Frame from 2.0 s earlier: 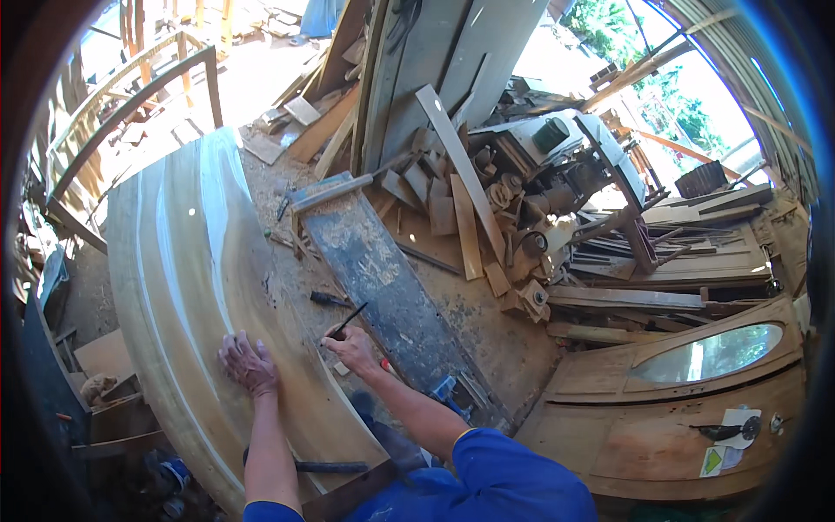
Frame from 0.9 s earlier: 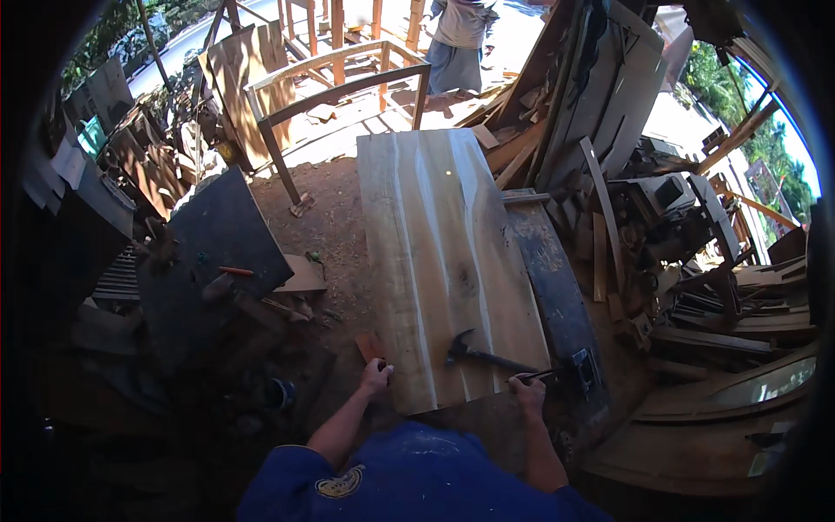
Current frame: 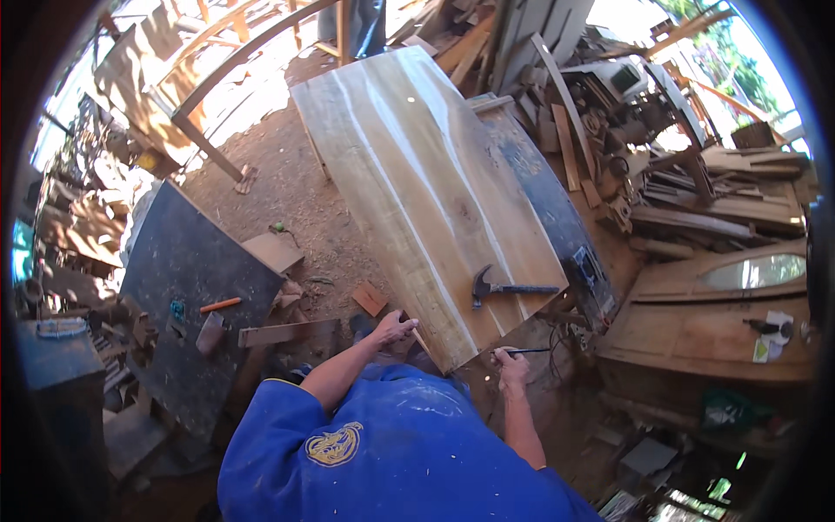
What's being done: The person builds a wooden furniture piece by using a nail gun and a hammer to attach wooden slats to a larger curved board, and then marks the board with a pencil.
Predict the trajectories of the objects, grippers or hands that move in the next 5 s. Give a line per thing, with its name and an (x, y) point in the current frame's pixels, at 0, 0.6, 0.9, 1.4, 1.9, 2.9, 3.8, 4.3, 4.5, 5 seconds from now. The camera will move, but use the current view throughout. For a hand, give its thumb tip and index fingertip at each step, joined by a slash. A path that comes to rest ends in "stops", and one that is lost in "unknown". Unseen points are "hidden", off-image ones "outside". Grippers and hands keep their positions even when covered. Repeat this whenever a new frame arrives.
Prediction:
black pencil: (524, 351) (625, 387) (680, 469) outside hidden hidden hidden hidden hidden hidden
wooden tabletop board with pale streaks: (424, 202) (429, 216) (424, 208) (438, 210) (462, 243) (483, 225) (485, 229) (493, 222) (491, 223) (482, 224)
left hand: (420, 320)/(415, 320) (391, 291)/(392, 294) (385, 287)/(388, 287) (397, 292)/(399, 297) (501, 342)/(501, 334) (524, 321)/(533, 292) (482, 354)/(474, 337) stops
right hand: (500, 349)/(501, 348) (605, 372)/(610, 368) (663, 462)/(676, 441) outside outside (401, 428)/(396, 426) (402, 420)/(397, 418) (405, 420)/(398, 418) (402, 422)/(396, 419) (395, 419)/(391, 416)

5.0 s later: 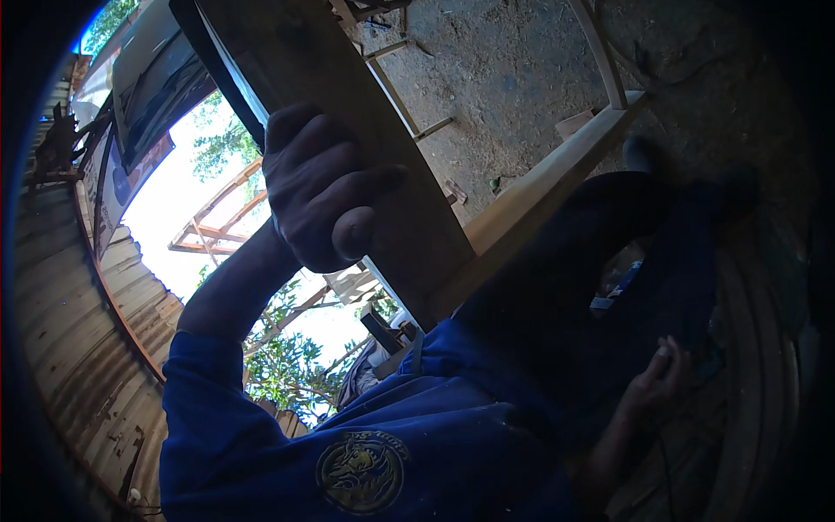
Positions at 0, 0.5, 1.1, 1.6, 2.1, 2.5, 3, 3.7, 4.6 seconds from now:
wooden tabletop board with pale streaks: (261, 130) (233, 116) (220, 88) (274, 145) (268, 170) stops
left hand: (384, 210)/(391, 167) (382, 193)/(384, 170) (387, 198)/(380, 177) (426, 153)/(421, 141) (374, 75)/(329, 9) (322, 27)/(284, 10) (349, 10)/(281, 4) outside outside
right hand: (670, 349)/(672, 339) (665, 353)/(664, 342) (651, 355)/(655, 344) (649, 315)/(654, 307) (694, 315)/(711, 291) (615, 39)/(627, 9) unknown

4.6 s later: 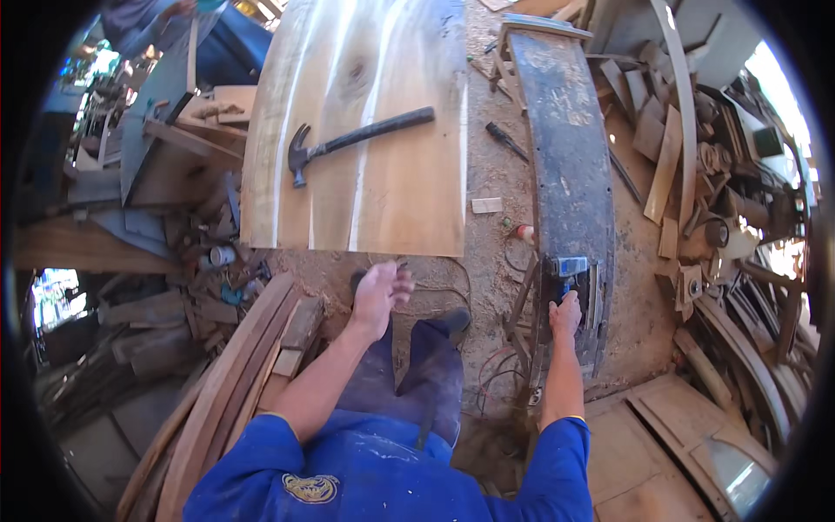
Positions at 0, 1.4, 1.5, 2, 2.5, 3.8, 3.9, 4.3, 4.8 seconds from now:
blue and grey nail gun: (571, 279) (457, 282) (458, 282) (454, 284) (459, 284) (394, 274) (383, 271) (379, 266) (359, 265)
left hand: (391, 261)/(400, 265) (414, 236)/(421, 233) (418, 239)/(425, 238) (419, 241)/(427, 240) (420, 240)/(427, 240) (352, 231)/(366, 247) (347, 231)/(359, 247) (351, 235)/(364, 247) (352, 232)/(366, 240)
right hand: (557, 305)/(570, 298) (457, 303)/(462, 317) (459, 303)/(461, 317) (458, 302)/(457, 316) (455, 303)/(457, 317) (397, 296)/(400, 301) (386, 296)/(388, 300) (381, 294)/(384, 296) (363, 290)/(367, 298)

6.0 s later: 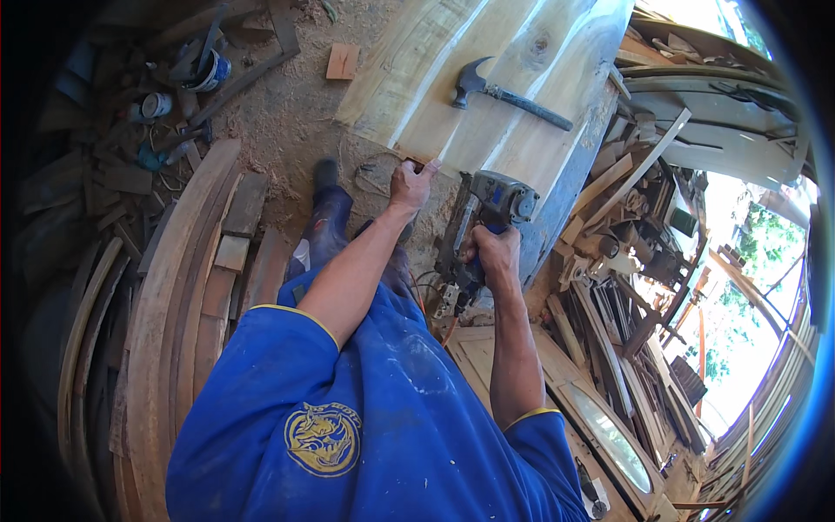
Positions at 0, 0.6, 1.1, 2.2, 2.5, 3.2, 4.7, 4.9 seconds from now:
blue and grey nail gun: (491, 214) (476, 209) (473, 209) (453, 194) (435, 190) (438, 193) (412, 169) (403, 162)
left hand: (440, 162)/(432, 173) (361, 101)/(350, 94) (363, 105)/(349, 96) (393, 68)/(371, 67) (394, 68)/(373, 66) (394, 69)/(375, 66) (398, 70)/(380, 67) (399, 71)/(382, 67)
right hand: (479, 232)/(474, 234) (462, 226)/(458, 233) (460, 222)/(456, 225) (439, 214)/(436, 221) (422, 209)/(418, 224) (421, 214)/(420, 219) (398, 192)/(399, 200) (387, 188)/(390, 189)

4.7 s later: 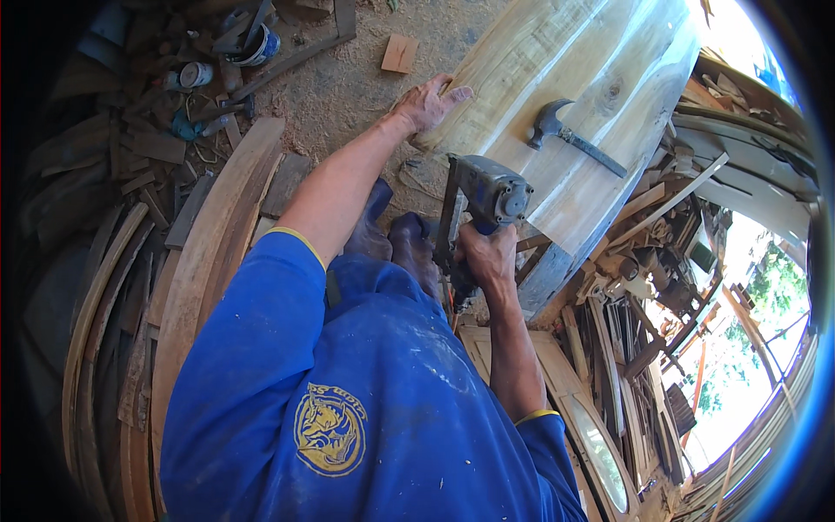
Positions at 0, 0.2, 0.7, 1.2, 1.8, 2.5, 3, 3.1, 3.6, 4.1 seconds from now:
blue and grey nail gun: (483, 204) (475, 196) (470, 193) (469, 192) (471, 192) (482, 201) (480, 199) (483, 198) (471, 188) (466, 186)
right hand: (468, 225)/(466, 231) (458, 220)/(460, 220) (459, 216)/(460, 219) (459, 216)/(460, 219) (461, 216)/(462, 221) (471, 224)/(469, 227) (471, 222)/(471, 224) (473, 221)/(473, 224) (464, 212)/(464, 217) (458, 210)/(458, 204)

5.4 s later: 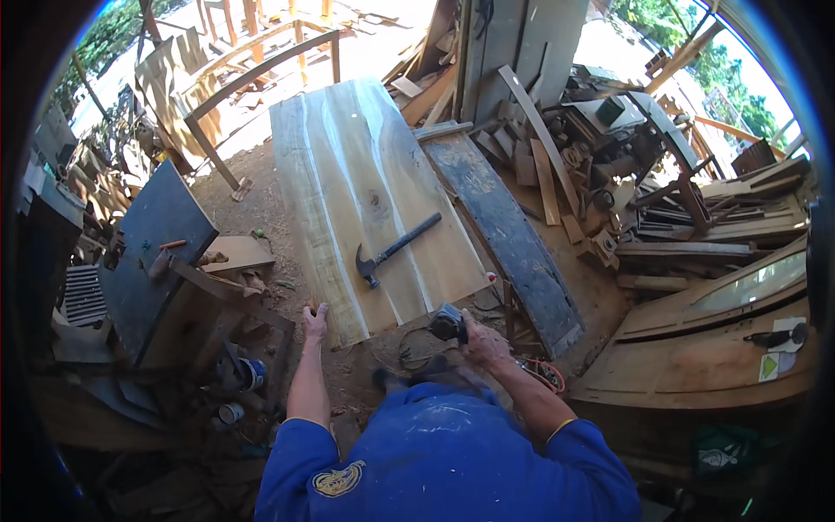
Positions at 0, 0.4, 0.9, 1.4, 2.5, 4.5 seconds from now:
blue and grey nail gun: (450, 325) (526, 318) (537, 267) (527, 267) stops
left hand: (329, 303)/(317, 310) (346, 291)/(327, 285) (388, 333)/(401, 337) (373, 330)/(377, 327) (332, 351)/(334, 364) (403, 196)/(385, 168)
right hand: (467, 344)/(471, 311) (529, 333)/(542, 315) (531, 279)/(532, 260) (528, 283)/(525, 260) (515, 299)/(511, 288) (438, 294)/(431, 296)

